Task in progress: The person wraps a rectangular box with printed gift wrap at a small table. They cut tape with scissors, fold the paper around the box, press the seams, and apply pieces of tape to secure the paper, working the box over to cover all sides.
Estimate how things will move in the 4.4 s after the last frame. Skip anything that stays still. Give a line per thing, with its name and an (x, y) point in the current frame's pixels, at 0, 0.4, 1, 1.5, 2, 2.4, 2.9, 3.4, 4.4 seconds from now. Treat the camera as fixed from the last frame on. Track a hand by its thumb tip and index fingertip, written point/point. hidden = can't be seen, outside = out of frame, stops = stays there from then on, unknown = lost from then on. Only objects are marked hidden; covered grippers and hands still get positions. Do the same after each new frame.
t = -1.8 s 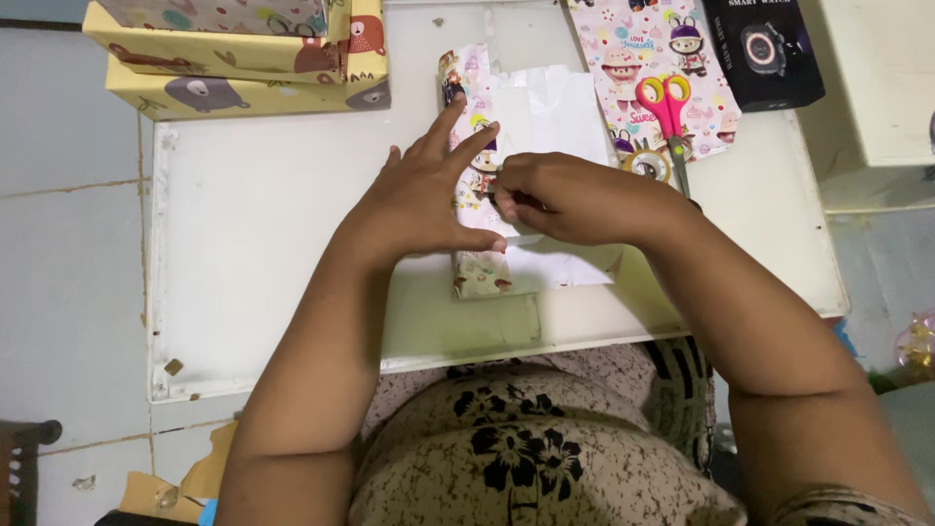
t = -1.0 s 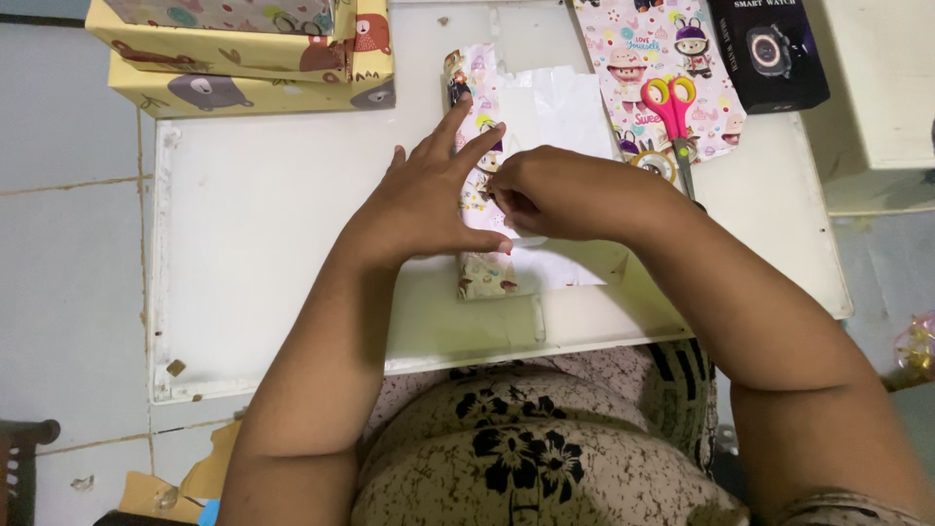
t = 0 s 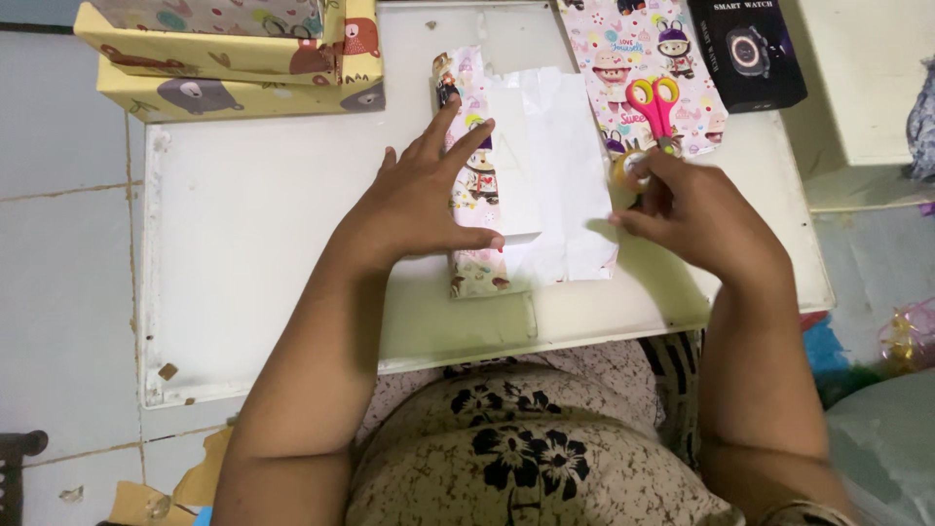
yellow tape roll: (630, 174) (631, 173) (590, 169) (568, 175) (567, 173) (566, 179) (541, 152) (479, 94) (560, 150)
black-handled scissors: hidden (651, 190) (651, 190) (651, 190) (651, 190) (651, 190) (651, 190) (651, 190) (551, 227)
left hand: (496, 254)/(488, 123) (516, 217)/(493, 113) (537, 204)/(521, 167) (530, 199)/(511, 179) (523, 195)/(517, 192) (527, 208)/(518, 207) (483, 149)/(479, 150) (436, 120)/(435, 121) (501, 169)/(494, 172)
right hand: (614, 220)/(632, 186) (627, 205)/(644, 176) (584, 198)/(598, 175) (563, 208)/(576, 184) (563, 200)/(577, 179) (561, 198)/(578, 182) (616, 186)/(643, 172) (647, 220)/(679, 208) (575, 262)/(539, 255)

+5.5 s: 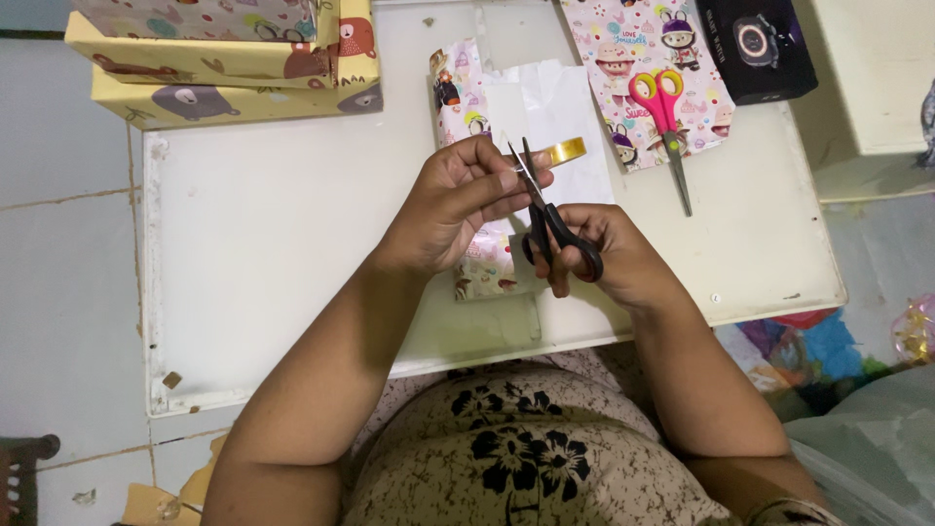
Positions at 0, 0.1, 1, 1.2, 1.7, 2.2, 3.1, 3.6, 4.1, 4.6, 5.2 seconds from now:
yellow tape roll: (562, 152) (563, 152) (527, 120) (534, 136) (541, 141) (564, 160) (660, 176) (673, 172) stops
black-handled scissors: (546, 218) (545, 218) (626, 188) (658, 165) (652, 181) stops
white rectangular box: (507, 140) (507, 140) (507, 140) (507, 140) (507, 140) (507, 140) (507, 140) (507, 140) (512, 172) (508, 177) (502, 179)
pink printed wrapping paper sheet: (526, 169) (526, 169) (526, 169) (526, 169) (526, 169) (526, 169) (526, 169) (526, 169) (526, 177) (523, 184) (519, 187)
small piece of clear tape: hidden hidden (496, 169) (505, 174) (521, 184) (536, 198) (542, 186) (550, 182) (562, 77) (532, 120) (529, 101)
left hand: (511, 176)/(503, 175) (510, 175)/(502, 176) (502, 163)/(493, 172) (510, 172)/(500, 175) (526, 189)/(514, 184) (543, 210)/(526, 204) (541, 210)/(534, 188) (541, 207)/(540, 184) (474, 143)/(476, 108) (461, 173)/(470, 151) (460, 179)/(466, 127)
right hand: (570, 256)/(540, 244) (568, 257)/(540, 244) (630, 221)/(611, 212) (642, 200)/(677, 197) (650, 224)/(690, 207) (644, 200)/(675, 177) (625, 180)/(641, 159) (557, 189)/(559, 182) (567, 78)/(580, 52) (534, 146)/(540, 90) (528, 173)/(535, 98)

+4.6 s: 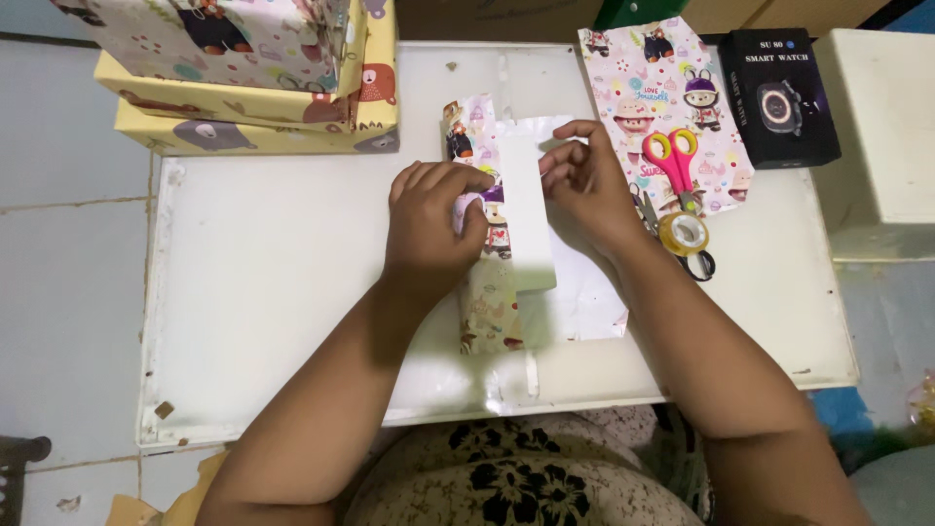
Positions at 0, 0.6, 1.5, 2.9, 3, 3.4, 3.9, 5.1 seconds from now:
yellow tape roll: (682, 232) (682, 232) (682, 232) (682, 232) (682, 232) (682, 232) (667, 204) (545, 198)
white rectangular box: (520, 213) (514, 214) (523, 221) (519, 219) (519, 215) (521, 208) (521, 206) (526, 240)
small piece of clear tape: (548, 158) (547, 138) (496, 143) (493, 133) hidden hidden hidden hidden
left hand: (473, 208)/(483, 187) (471, 213)/(482, 163) (483, 213)/(488, 165) (479, 211)/(485, 166) (478, 208)/(485, 163) (486, 199)/(491, 150) (514, 221)/(509, 167) (529, 234)/(514, 210)
right hand: (549, 183)/(558, 129) (541, 208)/(553, 136) (513, 154)/(508, 149) (501, 132)/(510, 135) (521, 119)/(525, 123) (671, 154)/(677, 151) (660, 218)/(681, 212) (543, 226)/(557, 199)

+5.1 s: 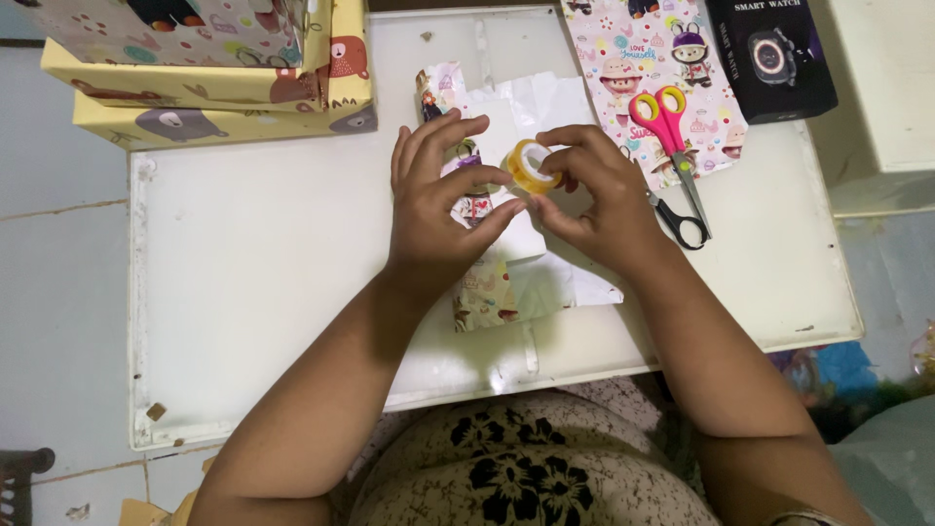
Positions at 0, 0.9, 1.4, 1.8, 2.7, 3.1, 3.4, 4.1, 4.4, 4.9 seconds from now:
yellow tape roll: (532, 167) (546, 162) (550, 159) (550, 158) (505, 98) (510, 85) (521, 87) (517, 89) (534, 108) (541, 112)
black-handled scissors: (666, 213) (666, 213) (666, 213) (666, 213) (653, 209) (685, 165) (672, 129) (516, 208) stops
left hand: (520, 209)/(504, 185) (512, 203)/(505, 200) (509, 207)/(508, 207) (512, 213)/(507, 208) (450, 143)/(446, 148) (456, 139)/(453, 143) (460, 142)/(458, 146) (450, 152)/(450, 155) (456, 163)/(459, 167) (463, 165)/(468, 171)
right hand: (535, 200)/(547, 172) (528, 194)/(557, 165) (529, 189)/(564, 165) (539, 193)/(561, 160) (652, 248)/(682, 220) (684, 189)/(704, 178) (631, 177)/(648, 145) (566, 241)/(527, 252) (548, 253)/(513, 260) (542, 251)/(512, 257)

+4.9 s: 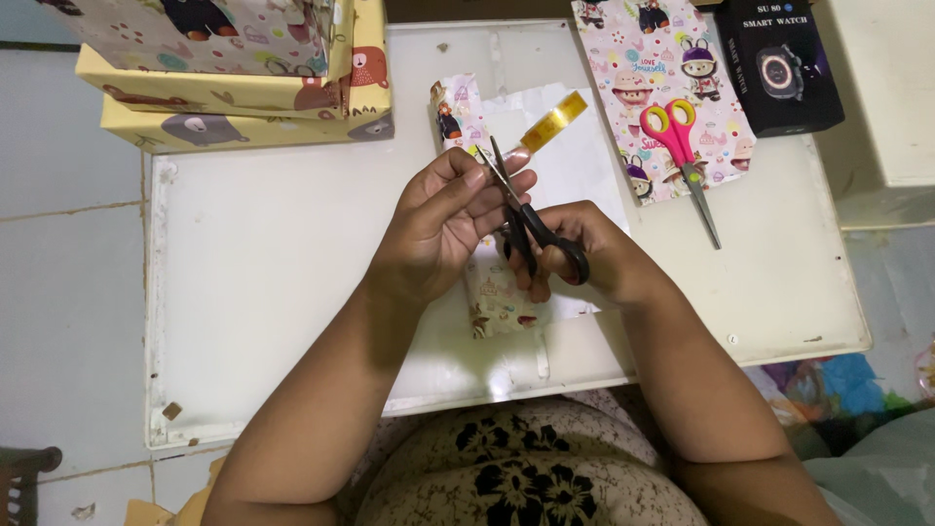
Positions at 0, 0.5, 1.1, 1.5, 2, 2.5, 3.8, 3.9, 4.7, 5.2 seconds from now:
yellow tape roll: (552, 123) (553, 123) (543, 117) (514, 105) (553, 179) (554, 209) (653, 167) stops
black-handled scissors: (523, 218) (520, 217) (512, 215) (581, 207) (643, 176) (634, 203) (660, 184) stops
small piece of clear tape: hidden hidden hidden (443, 156) (502, 201) (523, 213) (518, 194) (523, 195) (549, 168) (525, 127)
left hand: (474, 173)/(479, 179) (474, 173)/(478, 177) (468, 170)/(471, 175) (448, 159)/(448, 160) (509, 208)/(498, 189) (526, 222)/(513, 201) (509, 218)/(511, 194) (510, 220)/(514, 196) (470, 190)/(473, 124) (477, 204)/(483, 139)
right hand: (552, 259)/(520, 264) (541, 264)/(518, 265) (517, 262)/(518, 262) (613, 235)/(576, 226) (645, 214)/(680, 188) (638, 233)/(646, 204) (539, 203)/(545, 174) (533, 205)/(538, 180) (554, 172)/(554, 166) (520, 146)/(528, 90)

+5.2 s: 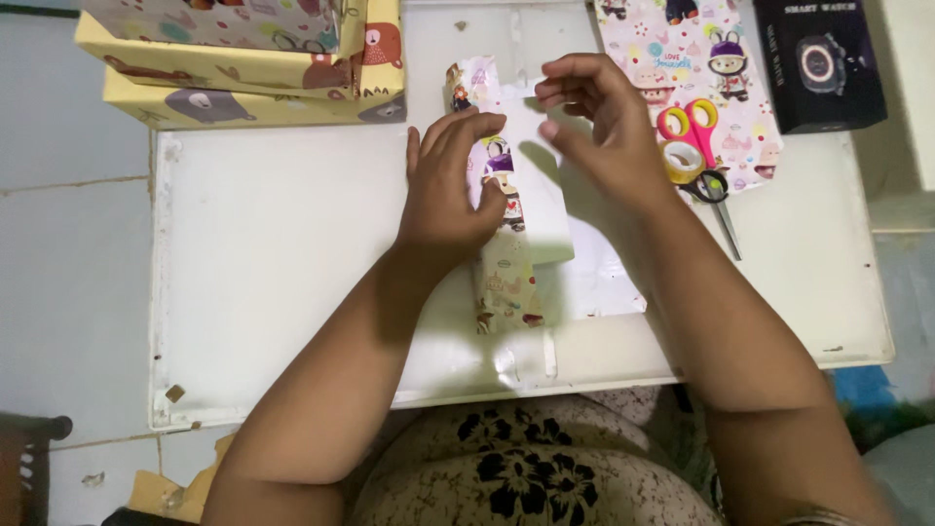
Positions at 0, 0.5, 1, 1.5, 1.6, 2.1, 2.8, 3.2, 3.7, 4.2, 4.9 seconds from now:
white rectangular box: (530, 181) (533, 176) (534, 185) (535, 187) (536, 191) (536, 190) (535, 198) (535, 203) (536, 189) stops
small piece of clear tape: (544, 113) (533, 136) (523, 159) (521, 158) (512, 163) (516, 155) (509, 162) (504, 161) (512, 150) (524, 150) (510, 153)
left hand: (489, 191)/(498, 123) (486, 196)/(498, 136) (486, 194)/(497, 131) (483, 189)/(497, 131) (484, 190)/(497, 131) (484, 189)/(498, 130) (483, 188)/(499, 130) (485, 187)/(499, 130) (483, 187)/(499, 129) (487, 189)/(505, 147) (484, 188)/(498, 142)
right hand: (537, 132)/(549, 73) (501, 184)/(536, 73) (525, 156)/(529, 156) (522, 165)/(528, 157) (517, 179)/(525, 159) (514, 163)/(524, 150) (511, 170)/(514, 164) (506, 174)/(520, 164) (510, 154)/(522, 152) (528, 154)/(531, 151) (516, 163)/(521, 160)

